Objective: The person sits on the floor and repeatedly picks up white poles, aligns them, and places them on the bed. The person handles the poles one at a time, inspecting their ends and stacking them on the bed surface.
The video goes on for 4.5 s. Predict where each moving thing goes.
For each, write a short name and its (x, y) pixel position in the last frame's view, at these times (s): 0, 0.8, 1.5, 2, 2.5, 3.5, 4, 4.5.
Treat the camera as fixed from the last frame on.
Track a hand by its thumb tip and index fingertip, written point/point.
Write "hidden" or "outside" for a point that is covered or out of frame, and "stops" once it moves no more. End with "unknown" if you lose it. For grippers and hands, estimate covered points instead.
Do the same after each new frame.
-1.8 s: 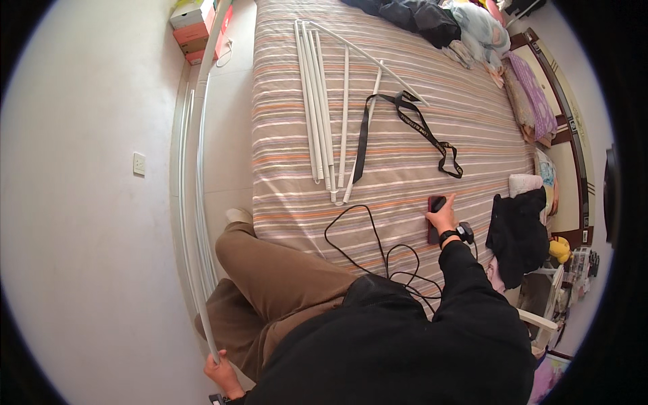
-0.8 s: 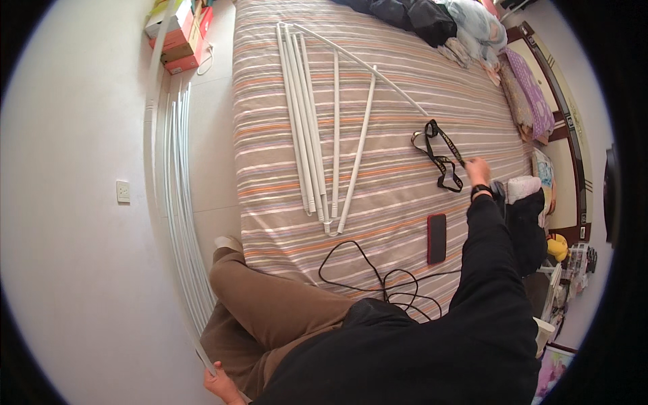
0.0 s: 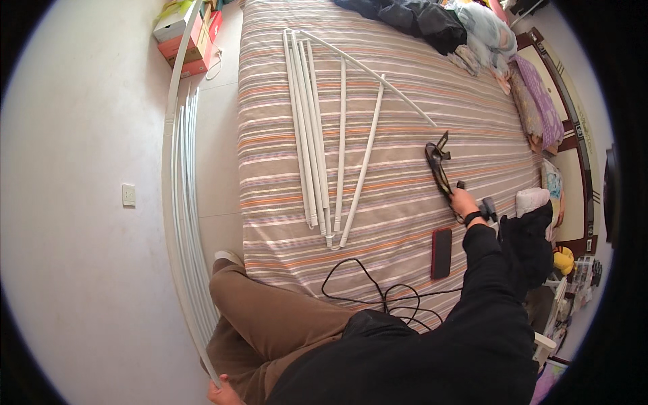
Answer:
black lanyard strap: (439, 170) (446, 181) stops
long white folding pole: (167, 202) (175, 233) (186, 243) (191, 349) (190, 372) (208, 377) (209, 367) (203, 368)
bundle of folded white poles: (314, 137) (316, 139) (318, 129) (232, 252) stops
left hand: (221, 375)/(224, 378) (233, 377)/(232, 388) (231, 386)/(230, 396) outside outside outside stops
right hand: (451, 197)/(453, 195) (373, 141)/(374, 133) (331, 155)/(344, 131) (142, 168)/(133, 178) (117, 208)/(124, 245) (154, 141)/(154, 161) (170, 139)/(171, 149) (170, 138)/(161, 162)

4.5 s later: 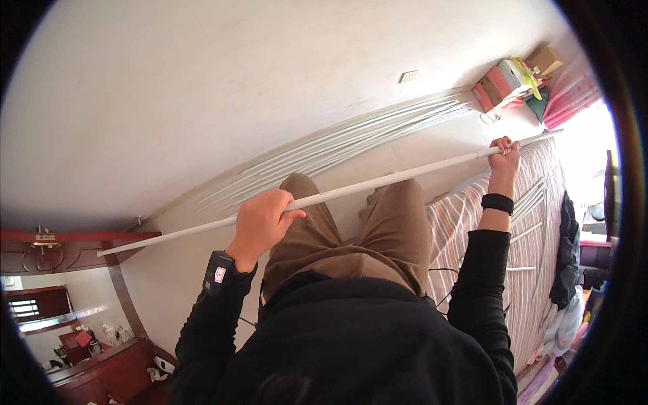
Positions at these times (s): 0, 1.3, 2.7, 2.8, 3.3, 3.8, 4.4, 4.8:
long white folding pole: (359, 186) (401, 175) (362, 151) (351, 156) (334, 161) (400, 183) (401, 147) (407, 146)
left hand: (301, 209)/(287, 203) (285, 213)/(277, 209) (361, 163)/(357, 153) (337, 173)/(331, 158) (274, 198)/(254, 200) (311, 233)/(294, 249) (293, 202)/(276, 201) (282, 205)/(269, 205)
right hand: (517, 140)/(509, 138) (516, 142)/(511, 137) (488, 100)/(466, 98) (515, 81)/(500, 87) (526, 85)/(512, 85) (536, 99)/(525, 107) (503, 96)/(495, 98) (487, 100)/(487, 112)

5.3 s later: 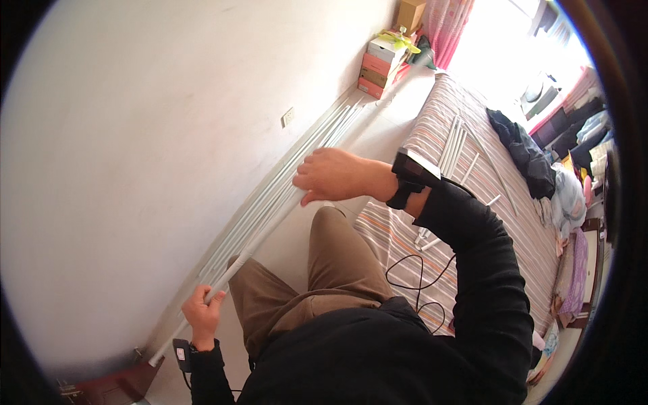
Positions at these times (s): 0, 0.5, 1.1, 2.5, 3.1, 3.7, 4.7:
long white folding pole: (289, 206) (288, 216) (274, 220) (348, 229) (327, 220) (326, 175) (193, 133)
left hand: (222, 291)/(210, 295) (211, 291)/(199, 290) (208, 294)/(197, 291) (279, 289)/(277, 297) (253, 277)/(245, 279) (250, 265)/(236, 266) (5, 170)/(29, 172)
right hand: (309, 204)/(312, 182) (302, 214)/(316, 196) (304, 207)/(323, 184) (431, 133)/(428, 135) (447, 116)/(447, 116) (429, 91)/(428, 94) (350, 155)/(345, 125)

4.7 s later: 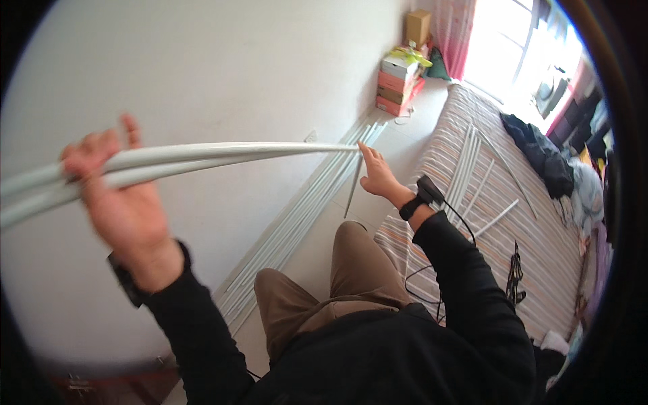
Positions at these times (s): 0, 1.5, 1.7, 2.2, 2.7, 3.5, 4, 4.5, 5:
long white folding pole: (223, 154) (381, 149) (413, 142) (439, 155) (463, 181) (457, 189) (457, 191) (455, 190) (451, 188)
bundle of folded white poles: (464, 174) (464, 174) (464, 174) (464, 174) (457, 198) (457, 182) (457, 184) (454, 186) (460, 186)
left hand: (77, 167)/(94, 172) (278, 192)/(297, 192) (324, 196)/(330, 197) (409, 215)/(403, 206) (442, 223)/(437, 214) (449, 231)/(455, 207) (449, 234)/(451, 209) (450, 235)/(451, 211) (442, 228)/(442, 204)
right hand: (364, 171)/(358, 144) (347, 162)/(349, 150) (404, 133)/(408, 130) (471, 177)/(474, 174) (465, 193)/(467, 198) (457, 221)/(456, 215) (514, 208)/(522, 186) (501, 211)/(503, 205) (455, 202)/(461, 193)

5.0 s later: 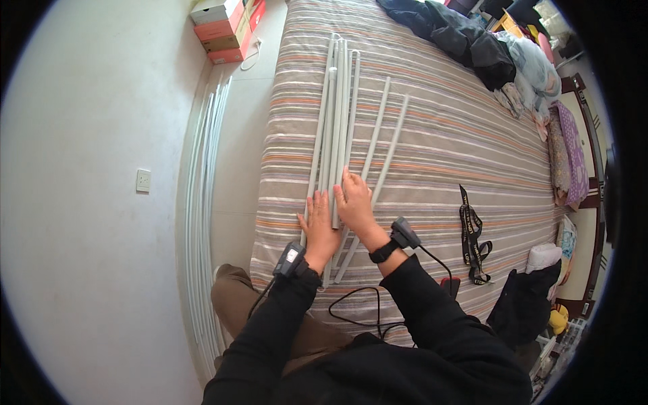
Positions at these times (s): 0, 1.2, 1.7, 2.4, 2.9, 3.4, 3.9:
long white folding pole: (329, 162) (330, 159) (330, 167) (324, 172) stops
left hand: (339, 224)/(325, 191) (335, 218)/(321, 192) (331, 220)/(309, 195) (329, 214)/(307, 184) (314, 206)/(290, 180) (322, 205)/(300, 183) (311, 193)/(310, 187)
right hand: (341, 186)/(347, 165) (323, 185)/(348, 164) (344, 190)/(359, 166) (336, 183)/(351, 158) (334, 184)/(359, 155) (333, 182)/(371, 154) (329, 193)/(359, 169)

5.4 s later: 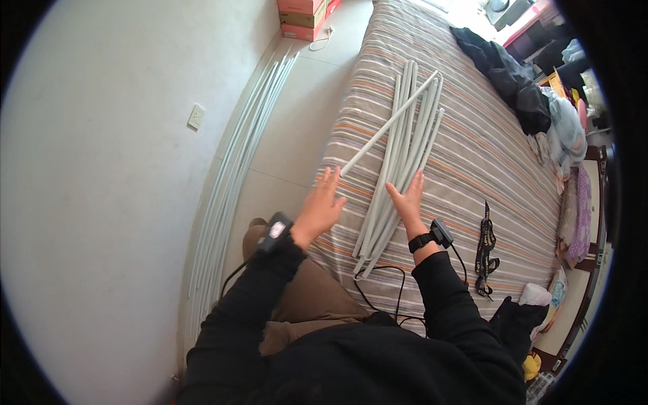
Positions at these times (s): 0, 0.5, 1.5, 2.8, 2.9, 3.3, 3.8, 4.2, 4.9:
bundle of folded white poles: (405, 167) (409, 151) stops
long white folding pole: hidden hidden hidden (202, 237) (208, 253) (195, 300) (199, 339) (199, 342) (203, 343)
left hand: (345, 200)/(338, 169) (216, 248)/(214, 241) (231, 246)/(220, 240) (185, 309)/(182, 321) (191, 338)/(189, 348) (212, 387)/(209, 388) (230, 389)/(234, 393) (218, 384)/(218, 387) (216, 386)/(215, 386)
right hand: (388, 185)/(420, 169) (388, 177)/(420, 156) (189, 245)/(191, 245) (212, 205)/(221, 200) (218, 186)/(231, 182) (196, 178)/(189, 192) (167, 214)/(163, 243) (179, 208)/(174, 223) (192, 201)/(184, 214)

